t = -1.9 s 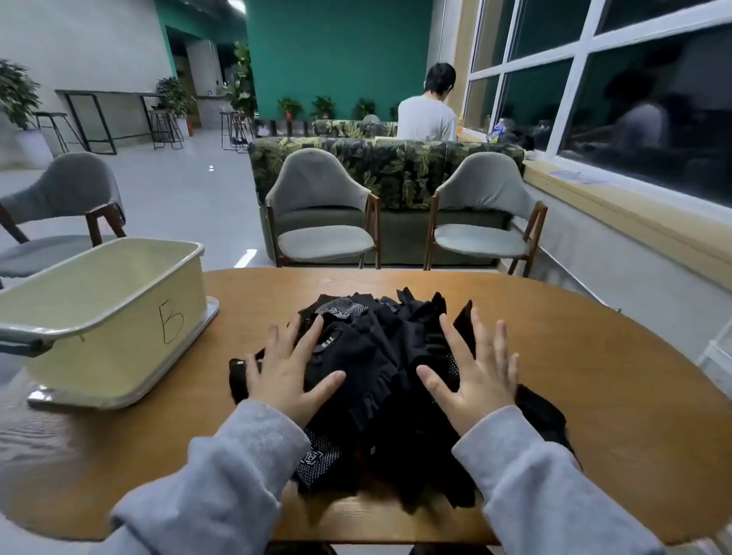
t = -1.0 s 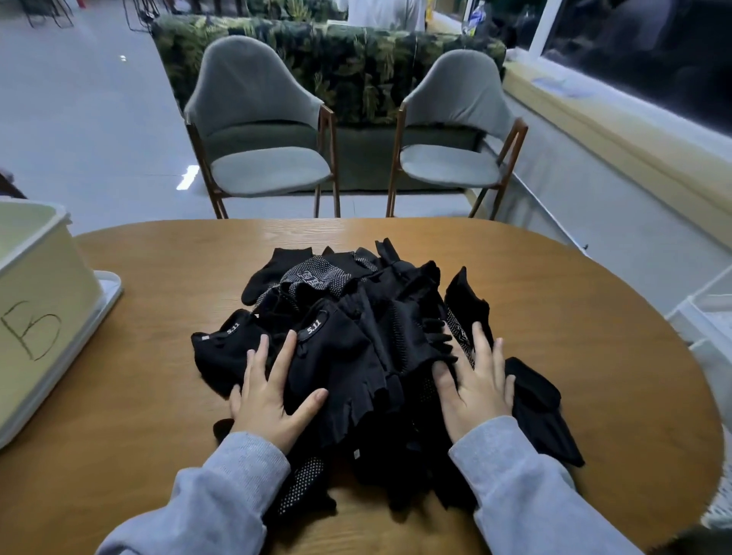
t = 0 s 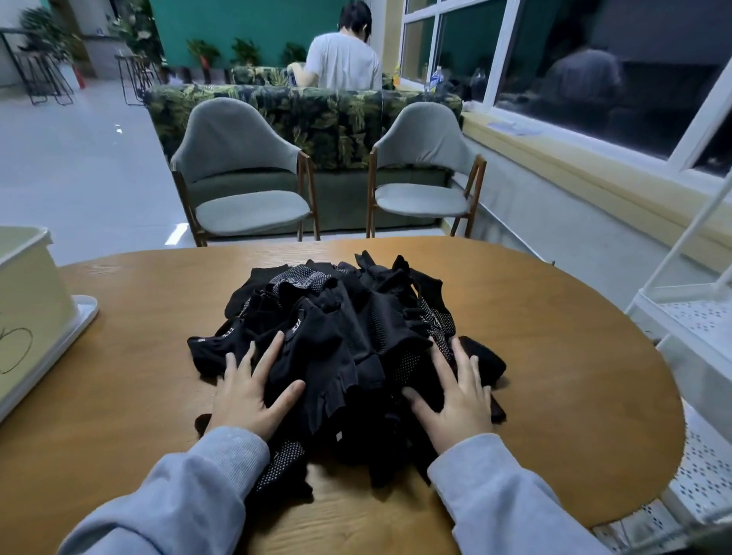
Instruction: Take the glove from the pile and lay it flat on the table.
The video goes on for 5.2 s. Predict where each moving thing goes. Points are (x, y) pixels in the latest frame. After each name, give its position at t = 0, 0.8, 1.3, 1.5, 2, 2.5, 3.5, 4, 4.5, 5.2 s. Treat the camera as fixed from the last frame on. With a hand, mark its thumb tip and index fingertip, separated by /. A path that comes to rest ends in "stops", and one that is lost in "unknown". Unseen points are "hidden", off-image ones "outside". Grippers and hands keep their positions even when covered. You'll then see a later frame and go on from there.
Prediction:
pile of black gloves: (355, 355) (448, 333) (490, 334) (497, 347) (537, 391) (573, 437) (615, 464) stops
plain black full-finger glove: (249, 288) (249, 288) (249, 288) (249, 288) (249, 288) (249, 288) (306, 379) (290, 453) outside outside
white-dotted black glove: (280, 467) (388, 423) (448, 424) (451, 439) (482, 507) (486, 539) (480, 553) (480, 553) (480, 553) outside
black fingerless glove: (326, 355) (433, 335) (488, 335) (496, 347) (535, 399) (561, 433) (584, 453) stops
black fingerless glove: (217, 349) (324, 319) (371, 315) (374, 323) (400, 358) (412, 372) (423, 422) stops
left hand: (298, 382)/(265, 328) (409, 349)/(384, 303) (463, 349)/(436, 304) (469, 361)/(441, 313) (506, 412)/(475, 351) (469, 398)/(456, 349) (321, 410)/(318, 395) (274, 490)/(287, 482) outside outside
right hand: (407, 392)/(430, 340) (533, 347)/(532, 321) (582, 365)/(576, 329) (595, 380)/(587, 341) (669, 463)/(650, 398) (719, 485)/(675, 415) (469, 485)/(444, 428) outside/(385, 504) outside outside/(439, 553)

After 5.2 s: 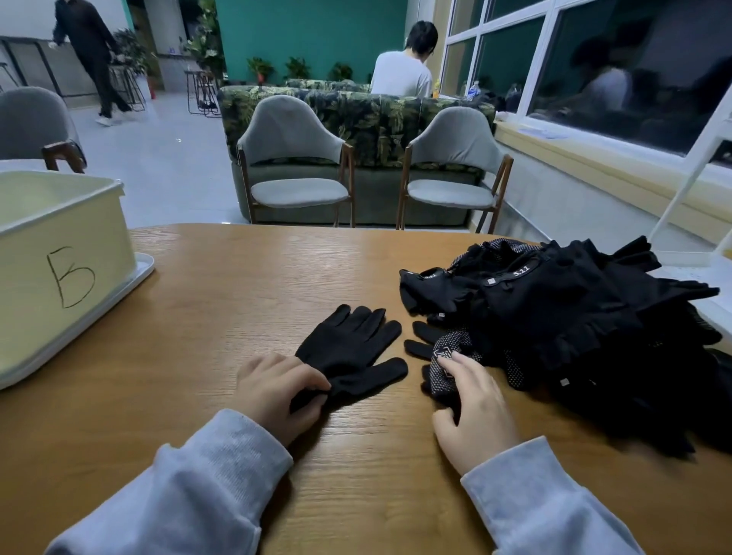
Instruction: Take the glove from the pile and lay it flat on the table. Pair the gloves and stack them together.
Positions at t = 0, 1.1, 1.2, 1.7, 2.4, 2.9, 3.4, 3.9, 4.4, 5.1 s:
plain black full-finger glove: (343, 360) (361, 392) (353, 396) stops
white-dotted black glove: (446, 360) (440, 365) (436, 366) (442, 378) (390, 310) (371, 315) (405, 318) (440, 375) (417, 380) (417, 380)
black fingerless glove: (547, 295) (547, 295) (547, 295) (547, 295) (547, 295) (547, 295) (547, 295) (547, 295) (547, 295) (499, 278)
left hand: (321, 396)/(325, 380) (354, 397)/(368, 387) (373, 401)/(381, 380) (463, 481)/(435, 369) (369, 356)/(395, 328) (322, 327)/(334, 305) (380, 359)/(383, 343) (390, 419)/(394, 369) (381, 421)/(371, 371) (377, 427)/(380, 380)
right hand: (449, 408)/(436, 356) (465, 379)/(451, 357) (462, 376)/(450, 358) (447, 386)/(451, 363) (412, 326)/(401, 292) (408, 310)/(396, 299) (448, 326)/(431, 312) (490, 377)/(464, 367) (511, 355)/(498, 334) (495, 323)/(495, 287)

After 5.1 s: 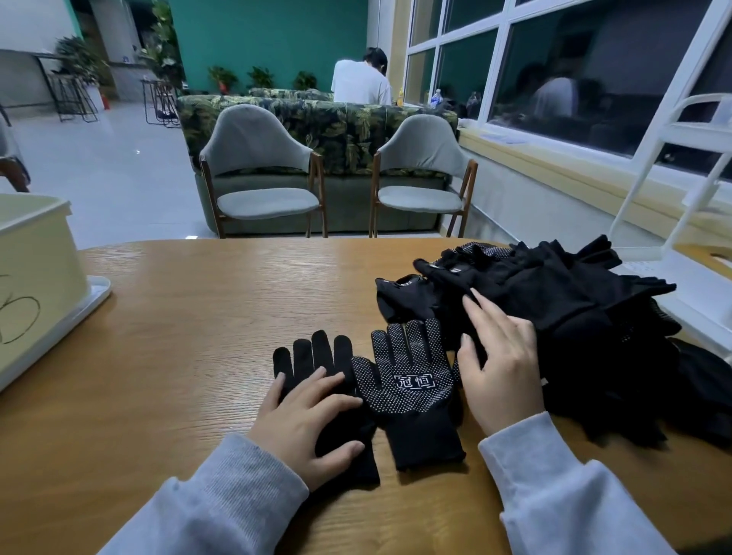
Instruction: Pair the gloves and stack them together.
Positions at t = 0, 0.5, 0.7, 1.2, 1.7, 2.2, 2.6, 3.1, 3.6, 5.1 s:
black fingerless glove: (475, 284) (348, 313) (319, 298) (286, 305) (305, 296) (303, 290) (286, 289) (287, 290) (291, 283) (307, 303)
black fingerless glove: (405, 298) (405, 298) (405, 298) (405, 298) (405, 298) (405, 298) (405, 298) (393, 290) (375, 285) (358, 288)
left hand: (361, 447)/(362, 396) (335, 343)/(330, 299) (327, 336)/(325, 313) (271, 333)/(269, 301) (305, 319)/(305, 321) (317, 329)/(309, 312) (298, 325)/(294, 309) (303, 326)/(293, 296) (268, 295)/(272, 286) (295, 333)/(306, 319)
right hand: (473, 330)/(471, 294) (399, 318)/(367, 295) (375, 318)/(356, 298) (360, 345)/(354, 314) (387, 325)/(393, 297) (385, 326)/(402, 306) (386, 324)/(405, 300) (385, 310)/(402, 284) (371, 310)/(380, 277) (386, 308)/(369, 312)

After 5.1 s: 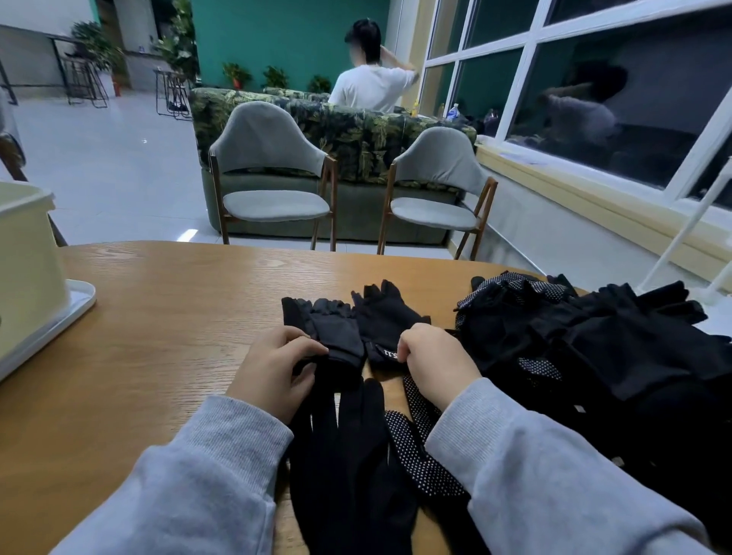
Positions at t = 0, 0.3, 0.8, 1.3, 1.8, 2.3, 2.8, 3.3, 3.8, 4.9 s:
black fingerless glove: (326, 334) (326, 337) (325, 352) stops
black fingerless glove: (387, 320) (389, 320) (413, 348) stops
black fingerless glove: hidden hidden hidden hidden (612, 336) (593, 358) (596, 360) (591, 360) (602, 362) (396, 313)
left hand: (309, 370)/(324, 354) (334, 378)/(335, 364) (400, 535)/(379, 483) outside/(358, 513) (378, 536)/(385, 461) (416, 508)/(422, 418) (573, 413)/(604, 388) (549, 399)/(571, 362) (495, 395)/(500, 332) (322, 382)/(329, 345)
right hand: (417, 347)/(397, 349) (402, 360)/(399, 350) (543, 381)/(525, 368) (561, 406)/(566, 372) (554, 409)/(568, 353) (534, 416)/(520, 357) (599, 434)/(618, 365) (591, 439)/(597, 377) (551, 394)/(551, 357) (406, 344)/(392, 313)

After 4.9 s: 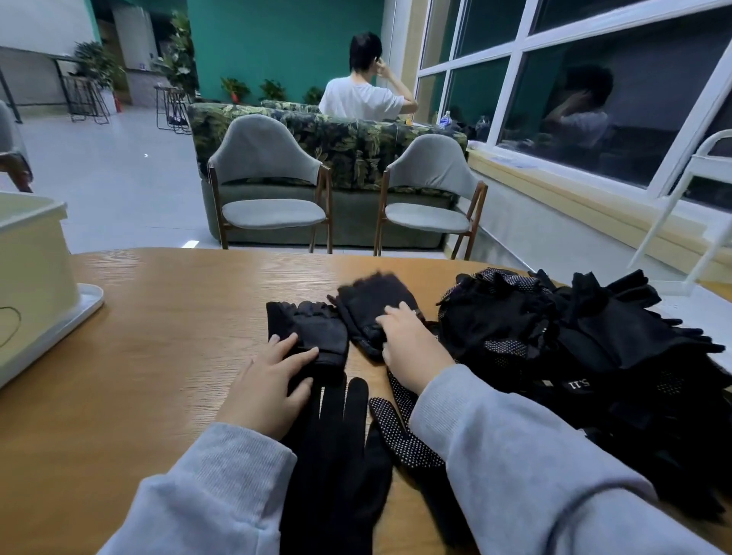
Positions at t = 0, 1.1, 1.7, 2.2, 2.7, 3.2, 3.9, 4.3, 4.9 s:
black fingerless glove: (377, 303) (396, 327) stops
black fingerless glove: hidden (621, 318) (623, 320) (624, 269) (486, 295) (468, 313) (397, 294) (396, 247) (398, 304)
left hand: (312, 369)/(318, 336) (352, 392)/(351, 350) (351, 406)/(361, 358) (351, 407)/(363, 358) (360, 401)/(371, 357) (454, 354)/(485, 316) (409, 306)/(401, 278) (379, 255)/(391, 196) (388, 334)/(398, 304)
right hand: (390, 335)/(378, 306) (543, 347)/(555, 330) (559, 345)/(583, 328) (566, 329)/(601, 290) (497, 332)/(499, 290) (481, 365)/(474, 317) (480, 359)/(500, 321) (479, 358)/(495, 324) (486, 357)/(498, 324)

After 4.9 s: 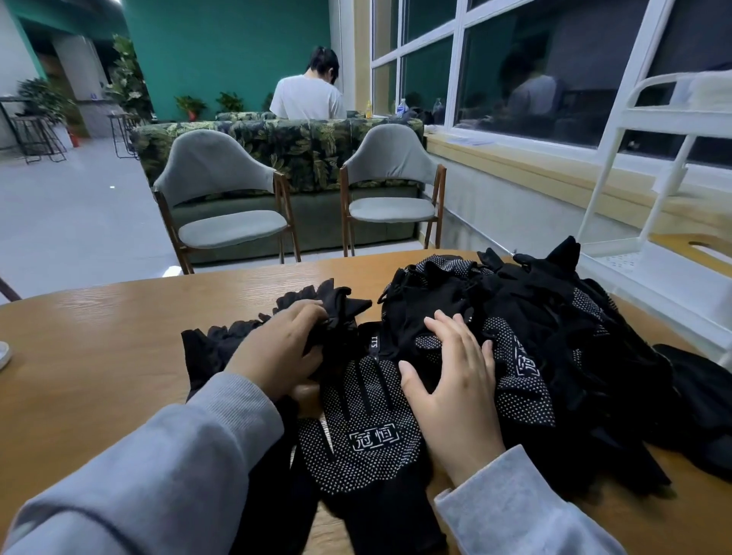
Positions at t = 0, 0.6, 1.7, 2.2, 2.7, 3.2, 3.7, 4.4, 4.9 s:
black fingerless glove: (324, 311) (319, 310) (306, 321) stops
white-dotted black glove: (518, 375) (518, 375) (417, 367) (303, 431) (205, 463) (190, 470) (182, 481) (390, 413) (400, 448)
left hand: (319, 344)/(326, 311) (335, 342)/(346, 309) (357, 478)/(368, 397) (289, 485)/(292, 419) (233, 487)/(230, 440) (226, 538)/(242, 510) (188, 493)/(202, 444) (376, 490)/(389, 478) (333, 513)/(342, 451)
right hand: (406, 357)/(422, 318) (425, 368)/(414, 350) (423, 415)/(414, 327) (319, 453)/(318, 352) (293, 492)/(268, 430) (322, 484)/(328, 427) (302, 473)/(302, 402) (415, 450)/(410, 437) (473, 456)/(422, 486)

